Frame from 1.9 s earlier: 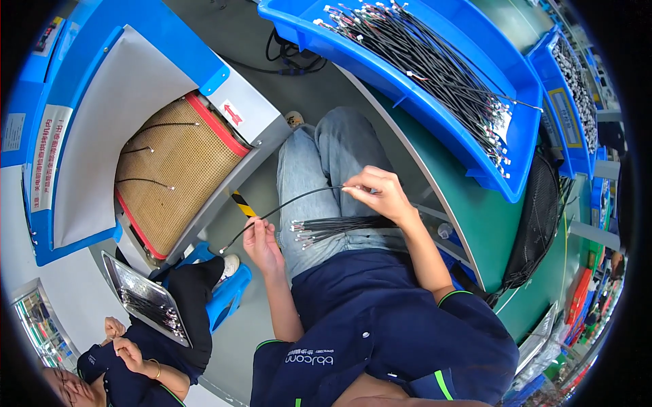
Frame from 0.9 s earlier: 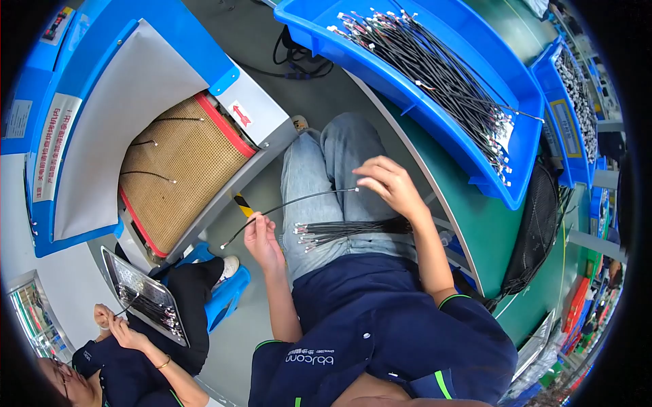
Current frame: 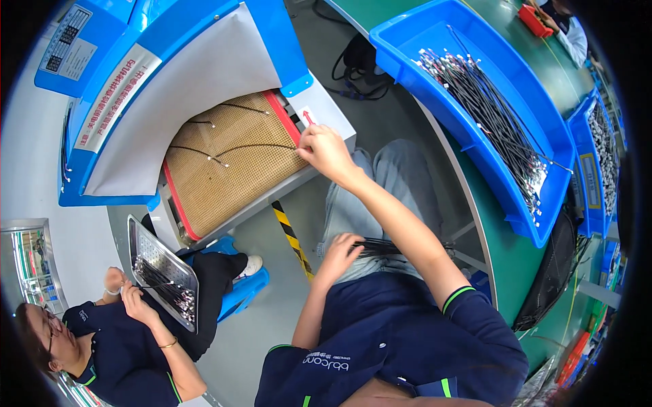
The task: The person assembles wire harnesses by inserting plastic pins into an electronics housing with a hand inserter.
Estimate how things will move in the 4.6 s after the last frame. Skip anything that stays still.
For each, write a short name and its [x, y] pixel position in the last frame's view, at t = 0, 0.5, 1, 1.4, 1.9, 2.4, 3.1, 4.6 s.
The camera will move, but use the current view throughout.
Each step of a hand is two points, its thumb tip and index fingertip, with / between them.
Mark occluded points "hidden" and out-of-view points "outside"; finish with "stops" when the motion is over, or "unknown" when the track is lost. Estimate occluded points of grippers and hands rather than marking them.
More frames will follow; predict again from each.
black cable with white connectors: [255, 144] [242, 136] [260, 131] stops
black cable with white connectors: hidden hidden [391, 236] [410, 226] [415, 223] [418, 225] [410, 222] [393, 214]
left hand: [360, 245]/[359, 237] [353, 248]/[356, 239] [354, 232]/[353, 229] [372, 236]/[372, 230] [380, 237]/[378, 232] [376, 232]/[377, 226] [368, 230]/[369, 225] [356, 219]/[355, 212]
right hand: [299, 152]/[304, 148] [276, 143]/[280, 139] [386, 240]/[383, 231] [391, 230]/[389, 226] [390, 234]/[389, 229] [387, 231]/[386, 225] [395, 225]/[393, 219] [408, 215]/[410, 210]

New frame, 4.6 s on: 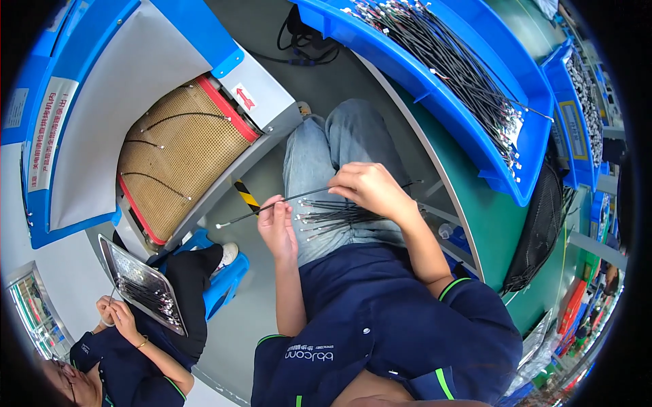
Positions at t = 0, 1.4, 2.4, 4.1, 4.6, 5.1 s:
black cable with white connectors: [318, 190] [354, 205] [354, 212] [314, 220] stops
left hand: [274, 203]/[273, 195] [287, 226]/[291, 219] [294, 236]/[296, 229] [280, 229]/[281, 227] stops
right hand: [335, 190]/[338, 183] [382, 200]/[379, 189] [399, 191]/[388, 180] [391, 198]/[389, 188] [389, 198]/[389, 187] [385, 202]/[387, 194]

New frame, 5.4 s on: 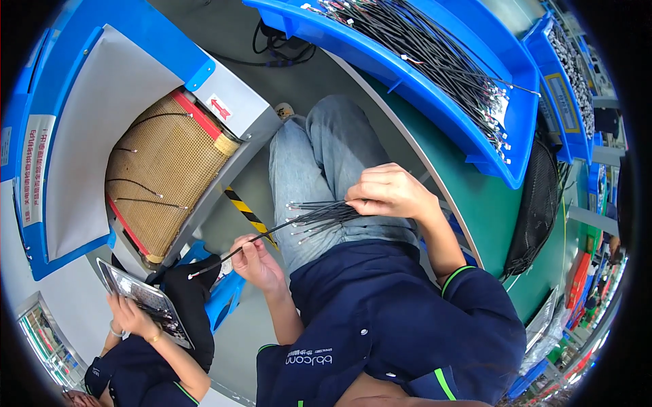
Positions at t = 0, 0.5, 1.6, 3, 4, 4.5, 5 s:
black cable with white connectors: [267, 233] [255, 228] [118, 163] [153, 135] stops
black cable with white connectors: hidden hidden hidden [323, 199] [341, 194] [327, 197] [312, 193]
left hand: [245, 240]/[248, 238] [231, 240]/[231, 234] [257, 229]/[252, 217] [275, 229]/[273, 221] [289, 224]/[286, 220] [280, 222]/[277, 218] [278, 210]/[265, 196]
right hand: [353, 204]/[354, 197] [331, 202]/[323, 178] [150, 154]/[152, 151] [298, 220]/[292, 213] [299, 222]/[299, 215] [312, 210]/[308, 204] [311, 198]/[310, 191]

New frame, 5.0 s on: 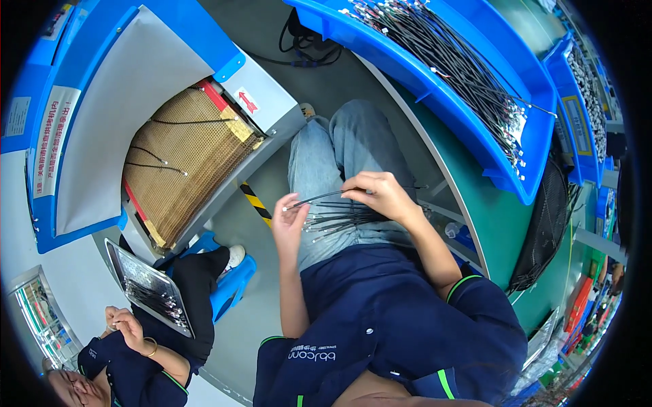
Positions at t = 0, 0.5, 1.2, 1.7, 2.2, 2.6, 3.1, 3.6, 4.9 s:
black cable with white connectors: [344, 191] [337, 196] [332, 202] [332, 203] [329, 207] [330, 207] [326, 203] [306, 200] [303, 202]
left hand: [308, 206]/[297, 190] [312, 202]/[311, 193] [311, 205]/[309, 199] [310, 206]/[309, 200] [315, 205]/[312, 199] [317, 203]/[314, 198] [308, 205]/[306, 199] [281, 208]/[278, 202] [277, 214]/[275, 208]
right hand: [345, 196]/[345, 189] [332, 197]/[331, 191] [334, 200]/[334, 193] [333, 202]/[330, 195] [334, 202]/[327, 198] [335, 200]/[330, 198] [332, 202]/[328, 193] [359, 181]/[359, 176] [380, 183]/[383, 180]

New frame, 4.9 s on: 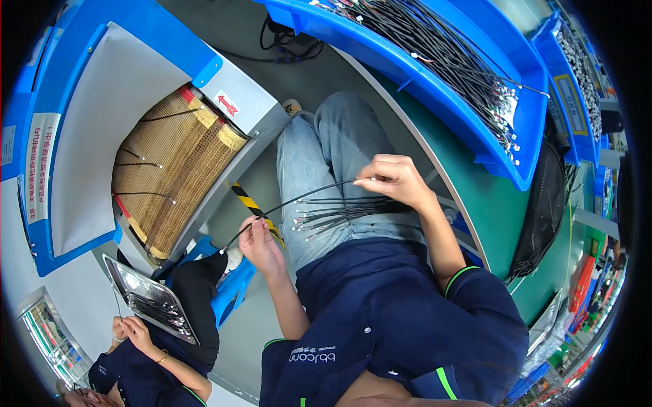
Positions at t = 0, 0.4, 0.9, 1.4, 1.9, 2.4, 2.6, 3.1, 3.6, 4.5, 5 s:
black cable with white connectors: [291, 200] [289, 202] [250, 205] [184, 183] [141, 139] [165, 125] stops
black cable with white connectors: hidden hidden hidden hidden hidden hidden hidden [350, 206] [359, 193] [356, 202] [344, 210]
left hand: [254, 221]/[252, 215] [249, 224]/[247, 217] [210, 229]/[209, 221] [202, 223]/[200, 210] [254, 237]/[252, 225] [273, 241]/[270, 231] [279, 238]/[279, 233] [287, 234]/[284, 229] [308, 227]/[306, 220] [307, 226]/[305, 221] [299, 226]/[295, 223]
right hand: [358, 183]/[361, 179] [363, 191]/[363, 179] [287, 207]/[288, 195] [202, 194]/[206, 186] [146, 153]/[150, 149] [179, 180]/[186, 173] [273, 222]/[276, 213] [329, 219]/[322, 212] [323, 221]/[318, 216] [320, 225]/[316, 217] [322, 221]/[321, 213]

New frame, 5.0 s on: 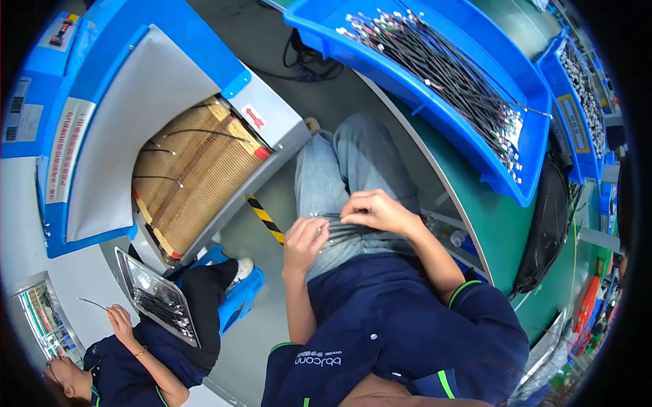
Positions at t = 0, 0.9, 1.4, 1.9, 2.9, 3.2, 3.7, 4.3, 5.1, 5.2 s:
black cable with white connectors: [365, 212] [339, 216] [318, 206] [312, 206] [312, 209] [311, 211] [310, 211] [283, 215] [161, 152] [160, 146]
left hand: [325, 225]/[323, 221] [309, 224]/[309, 216] [276, 223]/[276, 218] [275, 223]/[276, 218] unknown
right hand: [347, 219]/[345, 214] [352, 219]/[350, 211] [373, 194]/[371, 187] [372, 194]/[371, 188] [371, 197]/[373, 193] [372, 203]/[374, 199] [374, 204]/[374, 194] [330, 209]/[334, 203] [197, 161]/[203, 158] [193, 157]/[198, 154]

